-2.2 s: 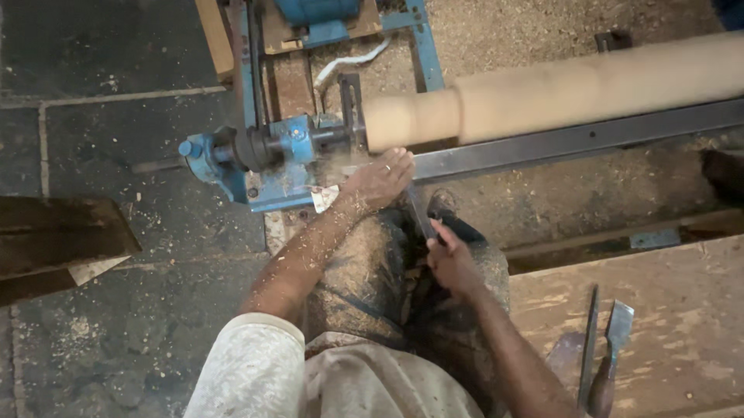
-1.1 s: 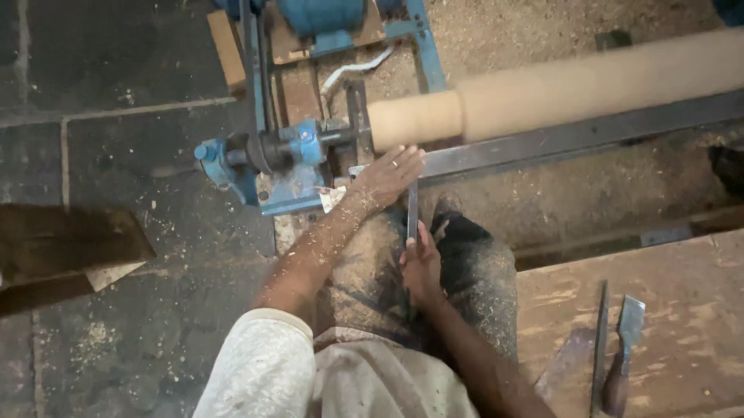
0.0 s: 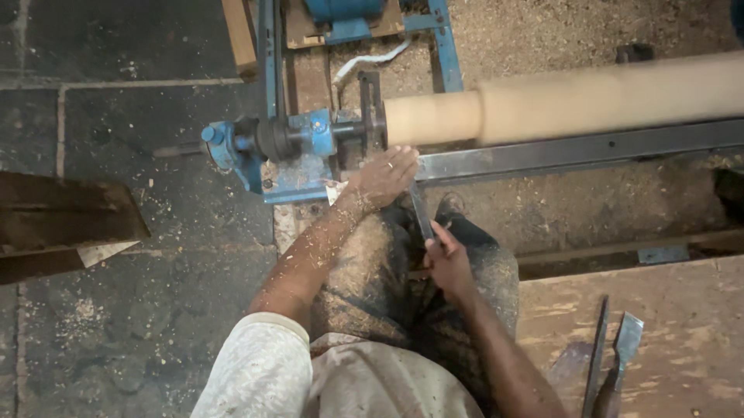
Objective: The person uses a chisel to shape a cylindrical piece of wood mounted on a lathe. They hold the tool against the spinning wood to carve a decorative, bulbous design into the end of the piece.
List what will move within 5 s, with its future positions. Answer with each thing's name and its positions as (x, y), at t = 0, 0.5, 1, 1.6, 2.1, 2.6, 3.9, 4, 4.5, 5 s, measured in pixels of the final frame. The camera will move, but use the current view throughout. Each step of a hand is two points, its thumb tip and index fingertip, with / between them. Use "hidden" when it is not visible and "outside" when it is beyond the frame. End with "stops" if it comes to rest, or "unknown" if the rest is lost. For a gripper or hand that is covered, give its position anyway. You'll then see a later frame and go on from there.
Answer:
long flat steel turning chisel: (422, 214) (414, 219) (417, 218) (424, 213) (408, 242) (408, 221) (415, 211) (410, 219) (414, 218) (416, 215)
left hand: (403, 181)/(415, 161) (401, 184)/(418, 167) (401, 182)/(412, 166) (398, 181)/(407, 165) (321, 220)/(315, 196) (397, 189)/(414, 170) (394, 176)/(405, 158) (397, 179)/(411, 166) stops
right hand: (428, 242)/(426, 223) (410, 245)/(415, 224) (419, 243)/(420, 223) (432, 236)/(430, 219) (410, 257)/(414, 236) (410, 255)/(413, 230) (426, 246)/(427, 223) (424, 253)/(419, 233) (414, 249)/(419, 229) (417, 248)/(419, 225)

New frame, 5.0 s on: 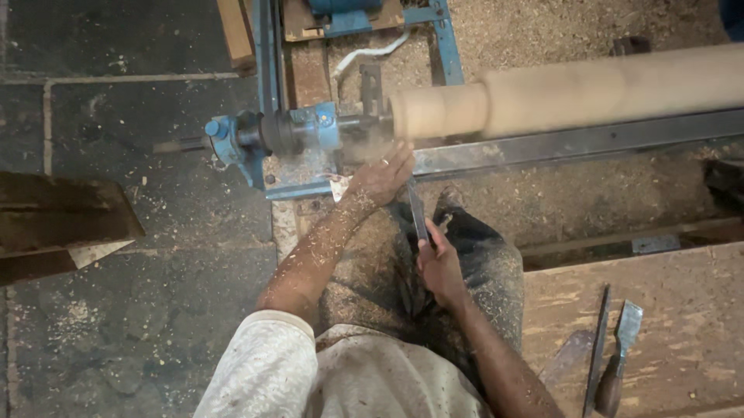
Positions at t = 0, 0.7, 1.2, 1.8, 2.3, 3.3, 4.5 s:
long flat steel turning chisel: (417, 209) (418, 207) (420, 204) (417, 211) (418, 208) (420, 208) (398, 228)
left hand: (398, 178)/(411, 158) (396, 171)/(408, 151) (395, 170)/(405, 151) (404, 177)/(417, 157) (404, 165)/(408, 153) (400, 175)/(410, 156) (360, 211)/(374, 184)
right hand: (419, 242)/(421, 219) (425, 238)/(422, 216) (428, 234)/(425, 214) (417, 244)/(420, 221) (420, 241)/(423, 220) (425, 237)/(426, 214) (407, 263)/(410, 242)

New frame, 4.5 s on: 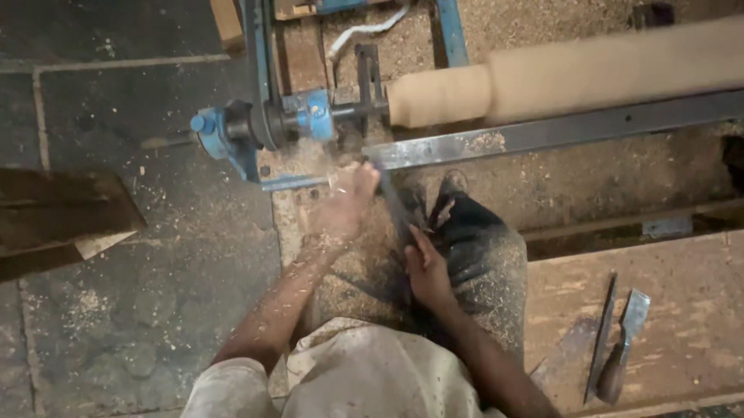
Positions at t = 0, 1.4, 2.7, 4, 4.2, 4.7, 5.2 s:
long flat steel turning chisel: (399, 215) (416, 199) (427, 196) (420, 202) (422, 202) (423, 201) (430, 197)
left hand: (359, 199)/(373, 170) (376, 173)/(372, 177) (403, 164)/(413, 144) (408, 169)/(423, 151) (411, 160)/(414, 149) (414, 155)/(418, 142) (406, 163)/(415, 142)
right hand: (408, 251)/(412, 229) (426, 231)/(423, 211) (439, 223)/(435, 201) (424, 234)/(429, 213) (426, 231)/(431, 209) (429, 227)/(430, 204) (438, 220)/(435, 199)

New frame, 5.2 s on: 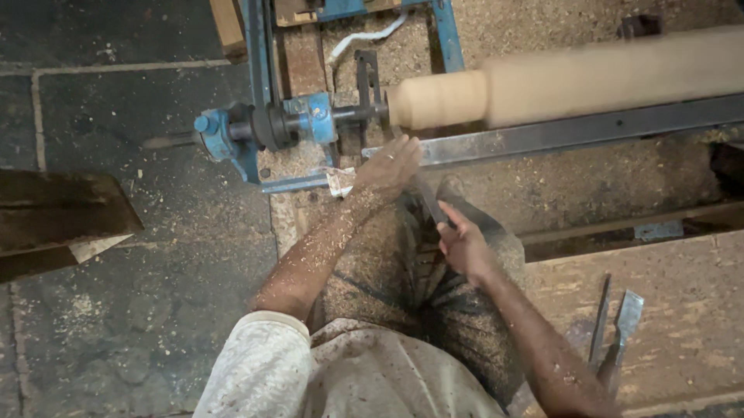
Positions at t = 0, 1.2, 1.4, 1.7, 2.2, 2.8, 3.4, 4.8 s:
long flat steel turning chisel: (431, 203) (414, 210) (414, 210) (418, 208) (424, 205) (418, 206) (424, 208) (429, 211)
left hand: (408, 170)/(417, 150) (405, 186)/(423, 163) (408, 183)/(424, 162) (405, 183)/(420, 163) (405, 174)/(418, 153) (407, 178)/(419, 156) (403, 180)/(415, 159) (411, 186)/(426, 167)
right hand: (439, 226)/(437, 205) (408, 247)/(420, 225) (410, 244)/(421, 221) (421, 240)/(425, 218) (430, 234)/(431, 209) (421, 238)/(424, 213) (434, 237)/(432, 212) (436, 245)/(436, 221)

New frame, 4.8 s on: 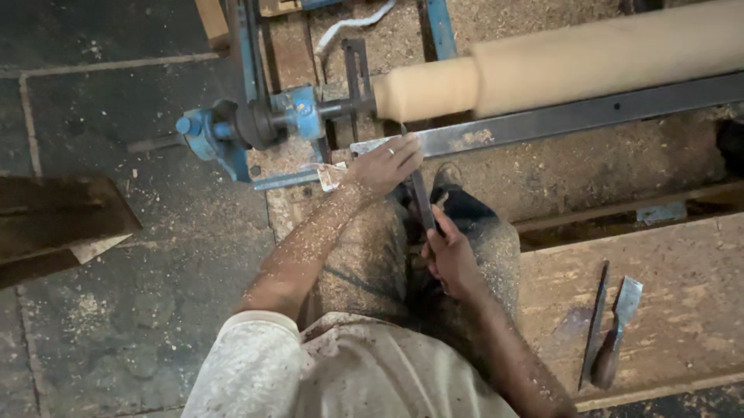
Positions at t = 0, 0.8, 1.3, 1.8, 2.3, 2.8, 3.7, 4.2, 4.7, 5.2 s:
long flat steel turning chisel: (422, 199) (417, 203) (422, 197) (426, 198) (429, 195) (436, 195) (440, 191) (434, 190) (447, 189) (436, 190)
left hand: (403, 174)/(417, 154) (405, 167)/(420, 149) (407, 168)/(418, 146) (407, 163)/(419, 145) (414, 164)/(429, 148) (417, 165)/(431, 142) (413, 161)/(427, 140) (418, 159)/(429, 136) (422, 158)/(433, 139) (423, 157)/(435, 137)
right hand: (430, 233)/(430, 208) (419, 233)/(423, 210) (427, 230)/(425, 204) (430, 224)/(433, 198) (431, 227)/(432, 204) (440, 226)/(442, 200) (450, 217)/(447, 197) (440, 216)/(438, 193) (459, 216)/(458, 195) (441, 220)/(441, 202)

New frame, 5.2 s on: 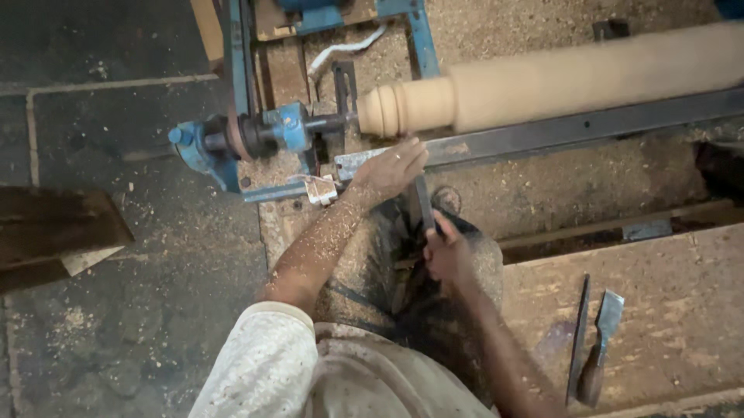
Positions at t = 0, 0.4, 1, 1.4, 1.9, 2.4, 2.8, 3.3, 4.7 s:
right hand: (428, 234)/(429, 216) (420, 233)/(425, 211) (440, 230)/(438, 204) (444, 225)/(439, 206) (413, 234)/(416, 214) (443, 228)/(442, 205) (444, 222)/(440, 203) (410, 232)/(413, 209) (426, 241)/(432, 215)

